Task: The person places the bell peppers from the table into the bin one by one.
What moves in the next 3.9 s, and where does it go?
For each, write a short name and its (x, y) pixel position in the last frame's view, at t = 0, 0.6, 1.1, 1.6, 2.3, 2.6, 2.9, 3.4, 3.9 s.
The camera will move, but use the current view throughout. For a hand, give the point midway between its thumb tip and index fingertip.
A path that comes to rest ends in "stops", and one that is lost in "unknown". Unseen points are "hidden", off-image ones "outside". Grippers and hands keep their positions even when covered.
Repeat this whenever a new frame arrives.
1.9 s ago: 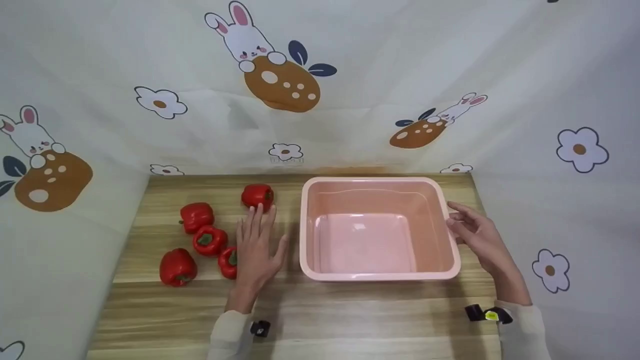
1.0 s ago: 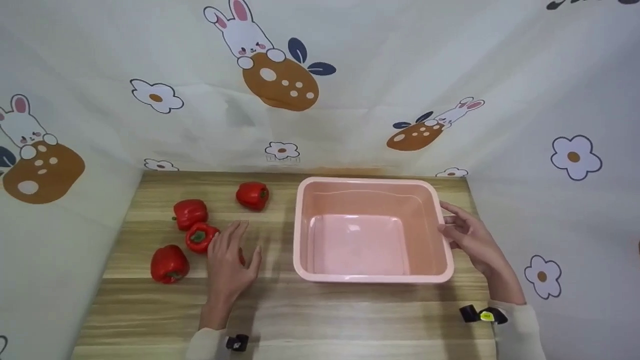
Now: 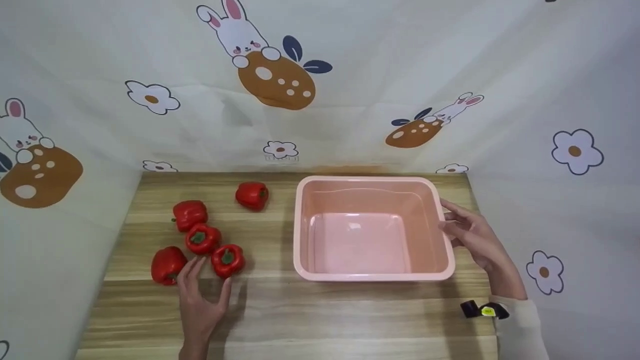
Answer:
red bell pepper: (228, 260) (228, 260) (228, 259) (231, 255) (235, 254) (237, 253) (239, 246) (248, 232) (258, 216)
left hand: (213, 271) (218, 273) (226, 258) (231, 253) (234, 253) (234, 252) (237, 244) (247, 232) (258, 216)

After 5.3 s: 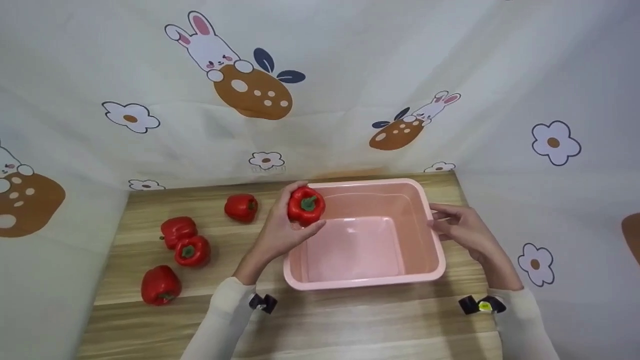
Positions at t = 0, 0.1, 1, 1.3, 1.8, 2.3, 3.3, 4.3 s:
red bell pepper: (306, 205) (310, 203) (337, 215) (377, 222) stops
left hand: (311, 206) (317, 204) (347, 216) (343, 207) (309, 207) (269, 214) (206, 259) (149, 309)

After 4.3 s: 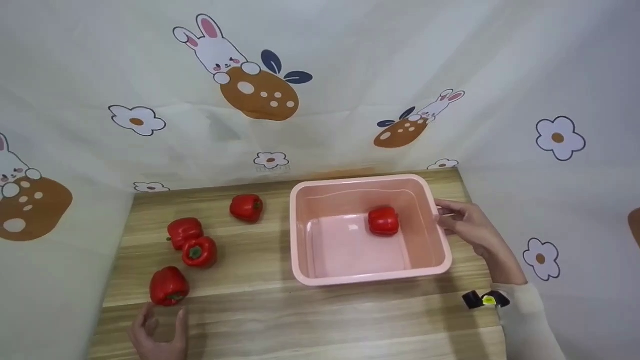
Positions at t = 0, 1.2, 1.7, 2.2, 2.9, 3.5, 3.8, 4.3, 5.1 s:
red bell pepper: (169, 286) (168, 282) (167, 281) (156, 287) (160, 283) (189, 266) (212, 257) (240, 241) (276, 217)
left hand: (158, 311) (163, 278) (165, 275) (151, 278) (158, 275) (190, 262) (213, 254) (242, 240) (280, 219)

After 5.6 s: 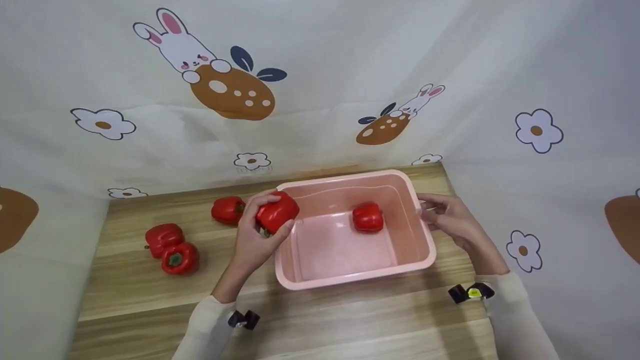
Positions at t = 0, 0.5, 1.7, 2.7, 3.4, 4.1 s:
red bell pepper: (277, 212) (287, 207) (316, 211) (324, 206) (363, 243) (363, 243)
left hand: (284, 213) (296, 209) (325, 214) (339, 209) (294, 203) (222, 223)

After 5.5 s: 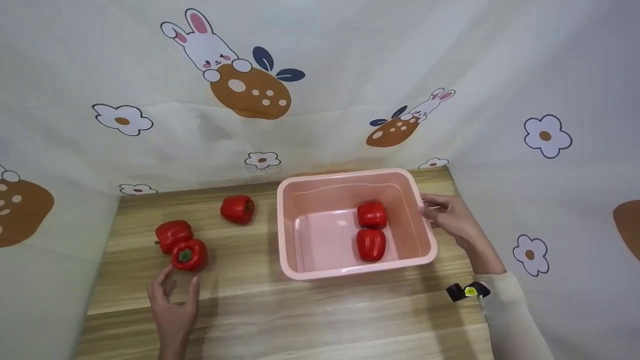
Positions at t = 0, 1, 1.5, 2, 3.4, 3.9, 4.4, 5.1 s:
red bell pepper: (189, 255) (189, 254) (188, 254) (187, 260) (189, 247) (201, 233) (205, 233) (226, 219)
left hand: (180, 275) (185, 255) (186, 252) (186, 256) (189, 240) (200, 226) (204, 224) (225, 211)

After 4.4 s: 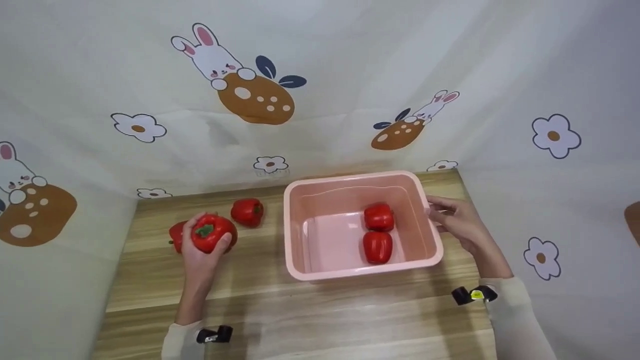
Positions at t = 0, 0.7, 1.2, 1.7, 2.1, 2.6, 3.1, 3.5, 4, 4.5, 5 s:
red bell pepper: (213, 234) (233, 220) (243, 208) (262, 197) (280, 193) (297, 183) (311, 179) (329, 183) (339, 191) (343, 196) (344, 226)
left hand: (214, 226) (234, 213) (245, 202) (267, 192) (285, 190) (301, 181) (317, 178) (335, 185) (344, 195) (353, 202) (356, 197)

